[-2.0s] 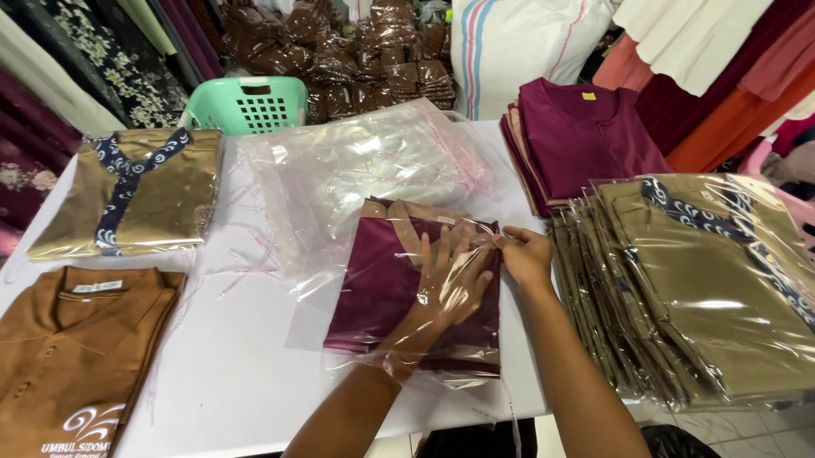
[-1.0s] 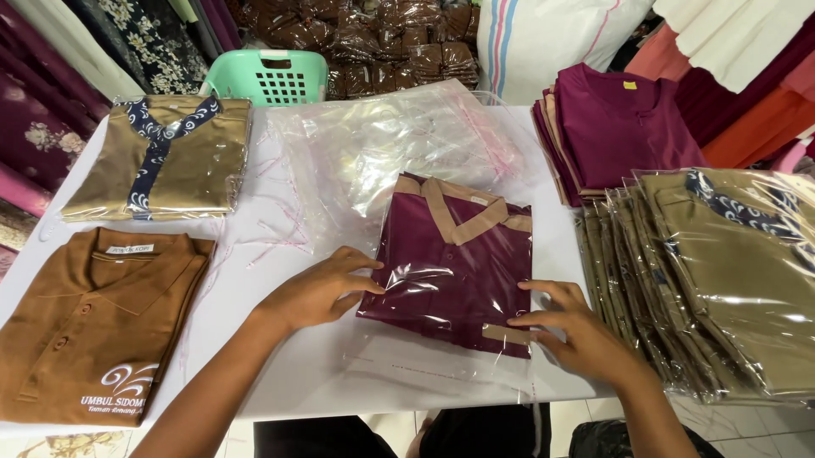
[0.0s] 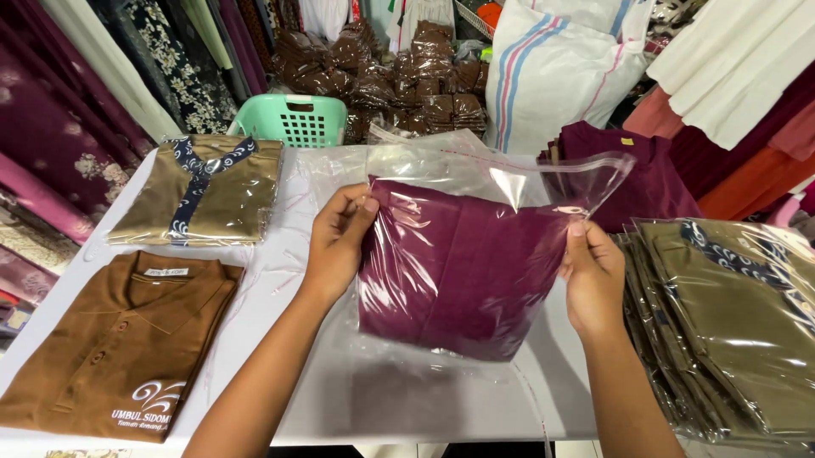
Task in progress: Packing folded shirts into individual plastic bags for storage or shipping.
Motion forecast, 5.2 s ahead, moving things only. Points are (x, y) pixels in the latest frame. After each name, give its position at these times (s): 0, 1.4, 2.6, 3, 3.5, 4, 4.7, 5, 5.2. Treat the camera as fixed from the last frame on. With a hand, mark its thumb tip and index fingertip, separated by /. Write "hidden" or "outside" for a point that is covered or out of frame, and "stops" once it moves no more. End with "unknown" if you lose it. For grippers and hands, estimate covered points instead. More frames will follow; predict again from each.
maroon shirt with tan collar in clear bag: (458, 270) (442, 317) stops
left hand: (372, 200)/(382, 190) (395, 234)/(395, 224) (509, 232)/(507, 233) (510, 231)/(506, 225) (477, 201)/(479, 200) (461, 217)/(462, 216) (420, 215)/(421, 211) (404, 196)/(406, 196) (392, 183)/(393, 188)
right hand: (579, 230)/(563, 243) (514, 232)/(511, 234) (519, 234)/(511, 234) stops

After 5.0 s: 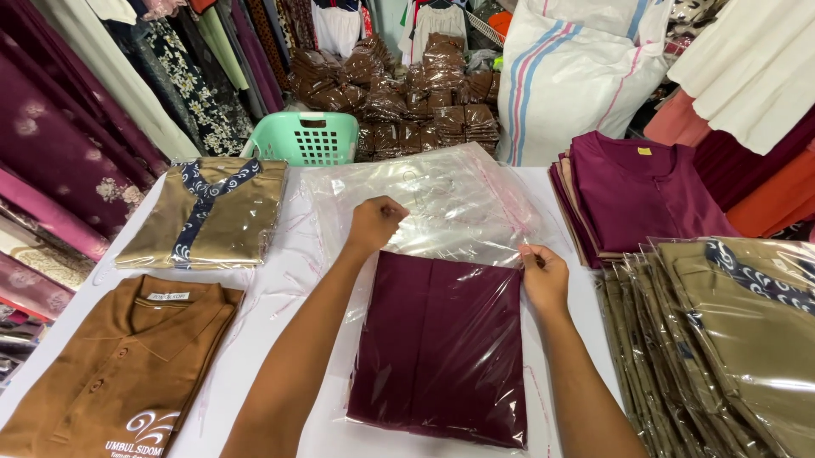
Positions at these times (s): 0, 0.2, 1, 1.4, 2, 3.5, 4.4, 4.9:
left hand: (403, 215)/(405, 213) (389, 202)/(391, 206) (315, 242)/(319, 246) (304, 250)/(303, 241) (388, 242)/(385, 241) (377, 268)/(372, 253) (431, 318)/(419, 279) (432, 320)/(421, 280)
right hand: (526, 250)/(518, 248) (526, 251)/(518, 247) (520, 254)/(523, 249) (515, 259)/(520, 254) (524, 259)/(515, 261) (515, 286)/(514, 265) (444, 321)/(446, 288) (442, 324)/(445, 292)

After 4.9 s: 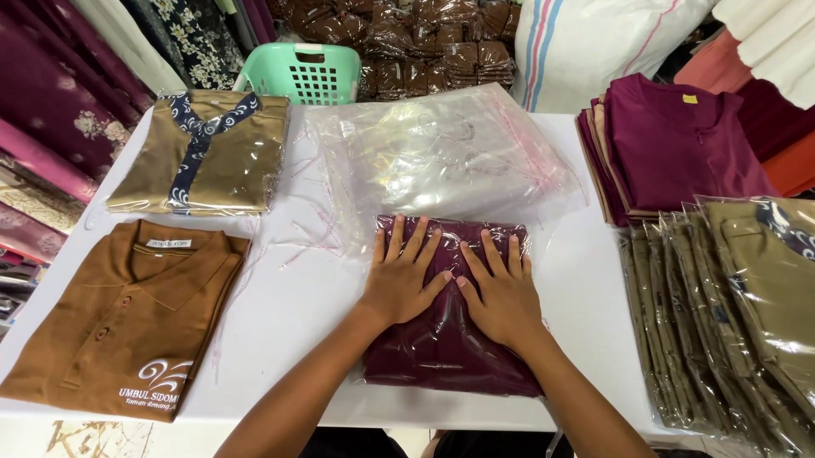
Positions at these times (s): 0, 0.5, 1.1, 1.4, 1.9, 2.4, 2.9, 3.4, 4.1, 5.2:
maroon shirt with tan collar in clear bag: (451, 305) (451, 311) (459, 297) (487, 184) (430, 335) (425, 332) (422, 333) (429, 329) (232, 185) (195, 145)
left hand: (451, 275)/(438, 233) (445, 267)/(432, 231) (398, 258)/(386, 235) (364, 191)/(353, 185) (339, 353)/(361, 359) (425, 330)/(413, 277) (385, 312)/(358, 289) (358, 320)/(356, 294) (151, 171)/(141, 148) (346, 244)/(375, 205)
right hand: (460, 279)/(463, 246) (469, 269)/(468, 244) (521, 264)/(535, 253) (571, 208)/(610, 222) (536, 355)/(504, 342) (436, 334)/(434, 290) (479, 323)/(500, 294) (502, 312)/(509, 289) (311, 166)/(329, 145) (429, 267)/(411, 230)

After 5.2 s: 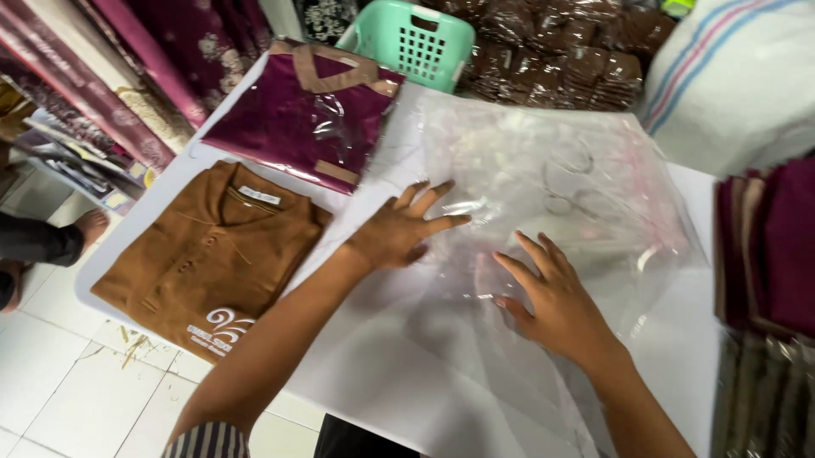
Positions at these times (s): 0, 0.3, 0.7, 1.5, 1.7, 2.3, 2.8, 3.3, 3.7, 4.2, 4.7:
pack of clear plastic bags: (554, 184) (554, 184) (567, 178) (554, 92) (559, 94) (546, 111) (574, 103) (559, 108) (566, 172) (553, 190) (553, 190)
single empty clear plastic bag: hidden hidden hidden hidden hidden hidden (592, 233) (573, 208) (460, 216) (394, 233) (458, 288)
left hand: (419, 248)/(461, 216) (437, 225)/(453, 224) (478, 177)/(497, 178) (583, 265)/(587, 229) (588, 277)/(589, 237) (488, 199)/(481, 188) (580, 178)/(543, 171) (549, 204)/(521, 212) (414, 204)/(384, 206) (342, 185)/(340, 151) (344, 205)/(411, 170)
right hand: (503, 301)/(494, 256) (478, 299)/(492, 244) (524, 219)/(527, 203) (631, 137)/(630, 141) (623, 137)/(625, 142) (594, 165)/(597, 159) (616, 164)/(624, 167) (604, 162)/(611, 166) (561, 206)/(569, 199) (527, 283)/(537, 219) (567, 256)/(565, 249)

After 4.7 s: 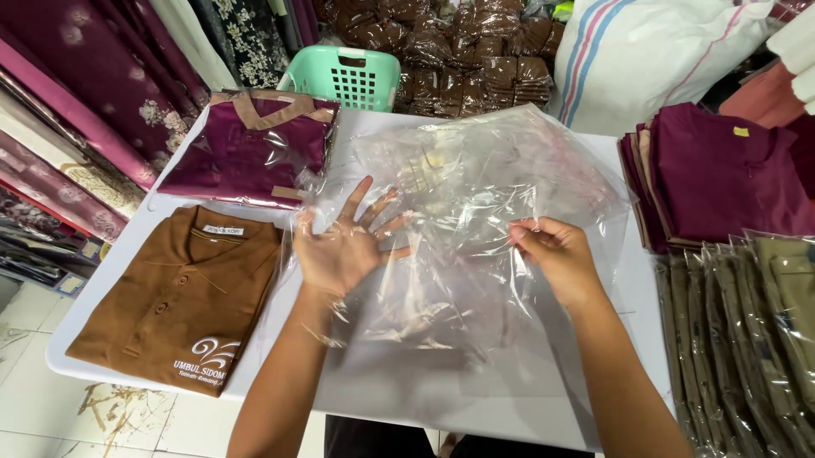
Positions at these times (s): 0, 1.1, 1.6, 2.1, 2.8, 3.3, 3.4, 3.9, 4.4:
single empty clear plastic bag: (427, 274) (494, 293) (513, 300) (517, 303) (466, 271) (437, 243) (443, 237) (487, 251) (489, 262)
left hand: (310, 215)/(365, 177) (385, 247)/(388, 242) (401, 275)/(415, 265) (410, 269)/(419, 265) (335, 219)/(344, 217) (290, 212)/(297, 214) (298, 212)/(304, 214) (407, 254)/(382, 237) (506, 294)/(495, 290)
right hand: (515, 229)/(514, 225) (598, 263)/(591, 260) (622, 259)/(619, 249) (633, 260)/(626, 251) (613, 255)/(609, 243) (586, 272)/(588, 264) (598, 259)/(600, 253) (629, 198)/(623, 204) (631, 206)/(625, 211)

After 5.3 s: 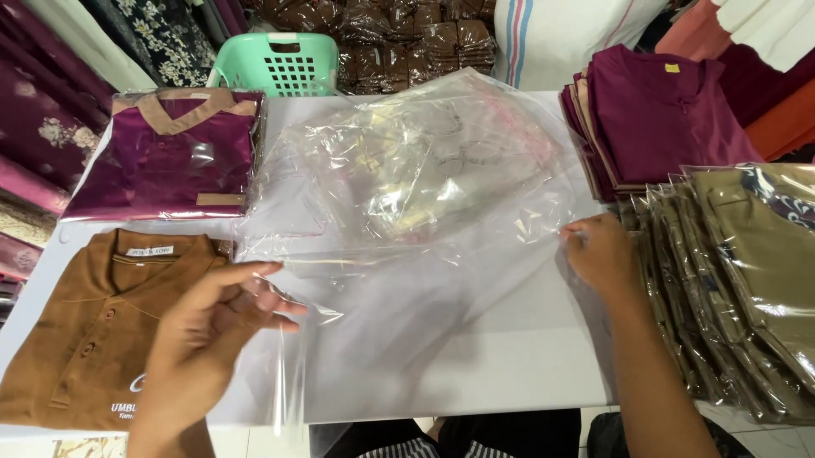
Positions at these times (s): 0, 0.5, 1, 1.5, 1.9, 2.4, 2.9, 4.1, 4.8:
single empty clear plastic bag: (395, 261) (380, 159) (445, 201) (393, 224) (313, 183) (333, 270) (432, 243) (306, 44) (306, 44)
left hand: (267, 306)/(277, 269) (297, 72)/outside (368, 199)/(365, 171) (319, 187)/(284, 168) (278, 178)/(284, 160) (307, 244)/(323, 234) (370, 187)/(365, 155) (373, 206)/(366, 175) (352, 193)/(351, 178)
right hand: (569, 235)/(565, 231) (530, 236)/(514, 219) (520, 215)/(528, 186) (501, 241)/(504, 221) (500, 218)/(503, 196) (480, 222)/(453, 163) (466, 216)/(471, 209) (476, 196)/(485, 172) (439, 208)/(440, 193)

